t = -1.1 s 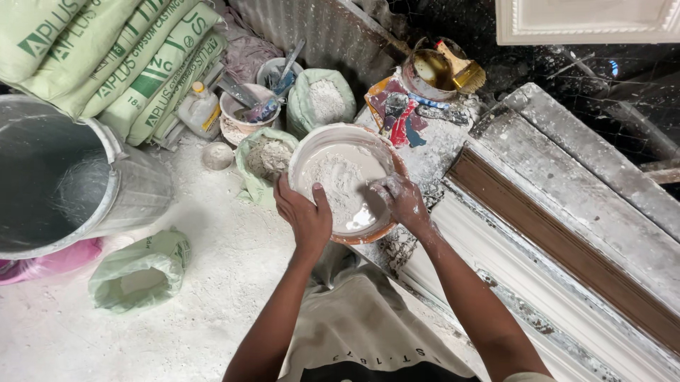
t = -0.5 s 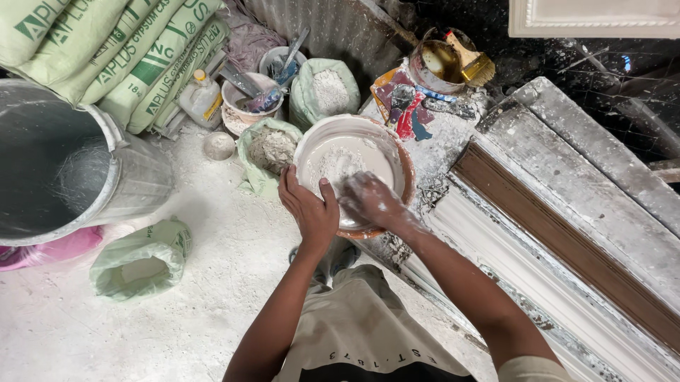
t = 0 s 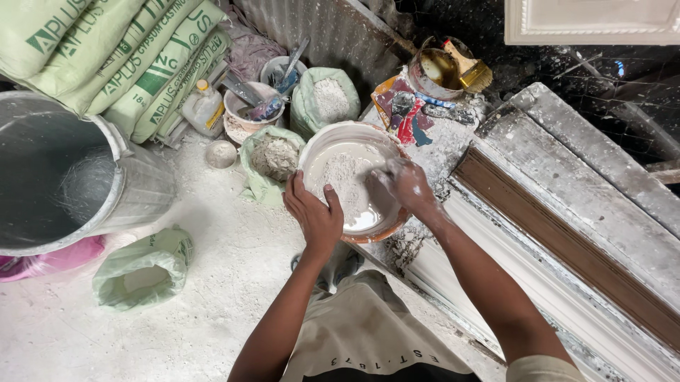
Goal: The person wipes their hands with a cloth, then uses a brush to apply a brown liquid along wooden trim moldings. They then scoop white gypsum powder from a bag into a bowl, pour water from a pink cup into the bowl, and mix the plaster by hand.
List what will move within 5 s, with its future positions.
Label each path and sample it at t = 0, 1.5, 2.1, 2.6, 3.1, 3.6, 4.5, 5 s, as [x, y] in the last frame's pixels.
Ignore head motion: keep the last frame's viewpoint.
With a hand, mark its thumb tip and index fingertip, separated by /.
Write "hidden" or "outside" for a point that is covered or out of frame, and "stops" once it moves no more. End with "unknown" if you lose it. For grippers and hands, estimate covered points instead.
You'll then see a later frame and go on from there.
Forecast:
left hand: [330, 188]/[298, 171] [319, 189]/[292, 170] [319, 189]/[293, 170] [319, 190]/[297, 169] [321, 189]/[296, 169] [321, 191]/[298, 171] [319, 192]/[298, 170] [309, 188]/[286, 171]
right hand: [382, 175]/[383, 163] [382, 179]/[381, 174] [383, 178]/[382, 173] [376, 190]/[370, 168] [344, 198]/[344, 189] [386, 190]/[385, 178] [376, 188]/[376, 180] [370, 188]/[371, 181]

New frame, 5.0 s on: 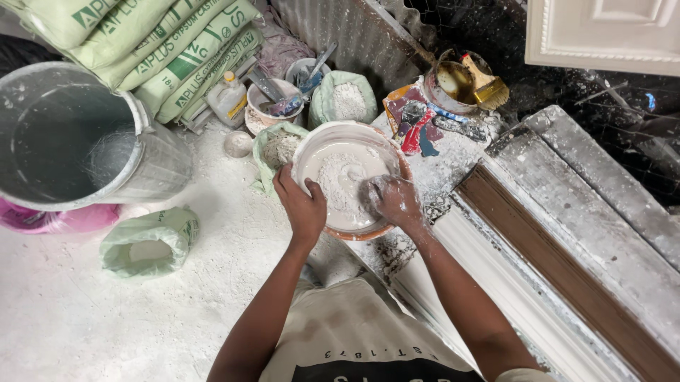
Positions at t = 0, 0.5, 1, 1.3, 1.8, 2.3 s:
left hand: [308, 183]/[288, 163] [302, 181]/[277, 172] [299, 182]/[275, 175] [297, 171]/[275, 164] [305, 173]/[284, 163] [307, 176]/[287, 166]
right hand: [372, 193]/[375, 186] [365, 178]/[371, 171] [370, 187]/[373, 175] [367, 175]/[368, 164] [337, 150]/[343, 154] [347, 173]/[350, 185]

